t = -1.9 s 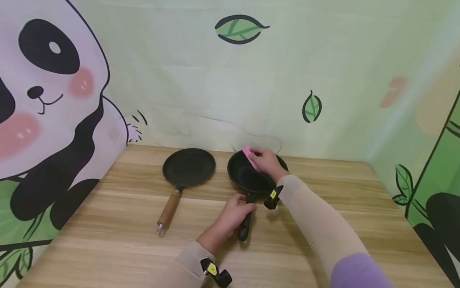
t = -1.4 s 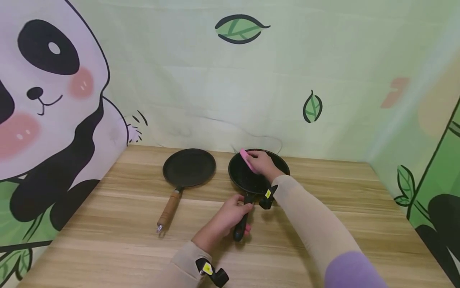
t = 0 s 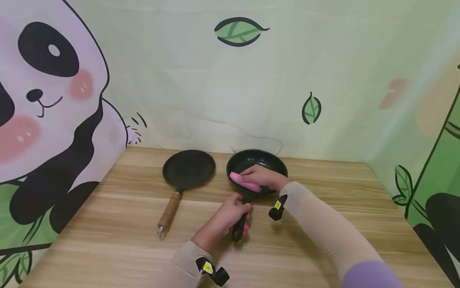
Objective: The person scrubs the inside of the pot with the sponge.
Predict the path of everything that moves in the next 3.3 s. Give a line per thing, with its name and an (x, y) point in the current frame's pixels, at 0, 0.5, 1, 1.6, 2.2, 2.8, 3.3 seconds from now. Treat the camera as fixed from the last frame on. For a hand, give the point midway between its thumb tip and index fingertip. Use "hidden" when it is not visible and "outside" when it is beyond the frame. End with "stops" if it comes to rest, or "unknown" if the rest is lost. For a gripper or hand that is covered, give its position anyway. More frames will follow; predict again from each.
pink sponge: (244, 182) (245, 166) (248, 164) (257, 188) (266, 179) (274, 171) (264, 158)
right hand: (235, 176) (239, 160) (240, 159) (246, 181) unknown

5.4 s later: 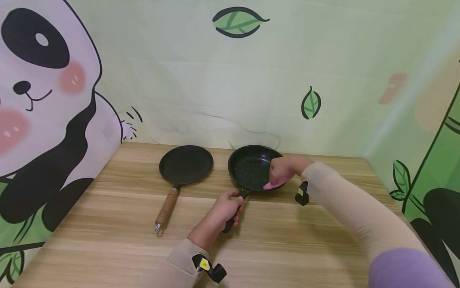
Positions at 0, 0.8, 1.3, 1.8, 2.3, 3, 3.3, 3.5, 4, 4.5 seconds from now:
pink sponge: (272, 185) (252, 183) (248, 180) (248, 181) (247, 179) (239, 173) (238, 170) (238, 168) (240, 164) (245, 159)
right hand: (266, 181) (242, 176) (239, 174) (239, 174) (237, 173) (232, 165) (231, 161) (231, 159) (234, 155) (242, 152)

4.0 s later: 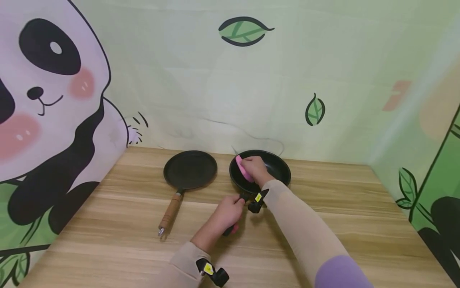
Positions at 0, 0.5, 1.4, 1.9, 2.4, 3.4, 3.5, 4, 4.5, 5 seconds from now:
pink sponge: (244, 169) (249, 164) (244, 167) (243, 175) (250, 183) (272, 187) (274, 187) (278, 185) (278, 176) (271, 167)
right hand: (238, 160) (245, 157) (237, 160) (233, 169) (239, 178) (265, 183) (266, 182) (274, 181) (272, 172) (267, 163)

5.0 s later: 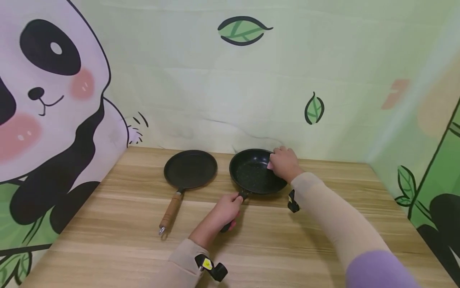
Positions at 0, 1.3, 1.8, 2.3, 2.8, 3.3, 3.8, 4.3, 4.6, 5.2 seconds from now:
pink sponge: (270, 166) (248, 158) (241, 168) (244, 181) (242, 178) (238, 170) (245, 166) (257, 166) (265, 168) (273, 177)
right hand: (267, 163) (244, 159) (238, 169) (241, 180) (236, 180) (232, 170) (239, 165) (250, 166) (259, 168) (266, 175)

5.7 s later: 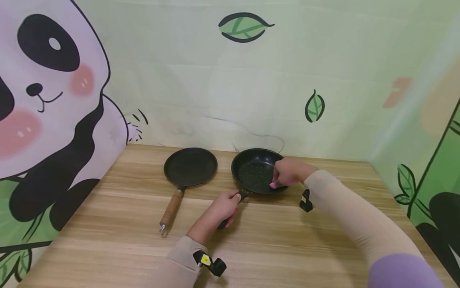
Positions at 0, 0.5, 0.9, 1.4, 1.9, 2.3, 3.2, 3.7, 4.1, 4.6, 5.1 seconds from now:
pink sponge: (274, 184) (263, 187) (253, 185) (241, 173) (247, 165) (247, 176) (256, 169) (248, 178) (245, 178) (258, 175) (258, 163)
right hand: (268, 182) (259, 187) (248, 184) (236, 173) (243, 166) (244, 178) (253, 171) (244, 179) (243, 179) (256, 176) (254, 165)

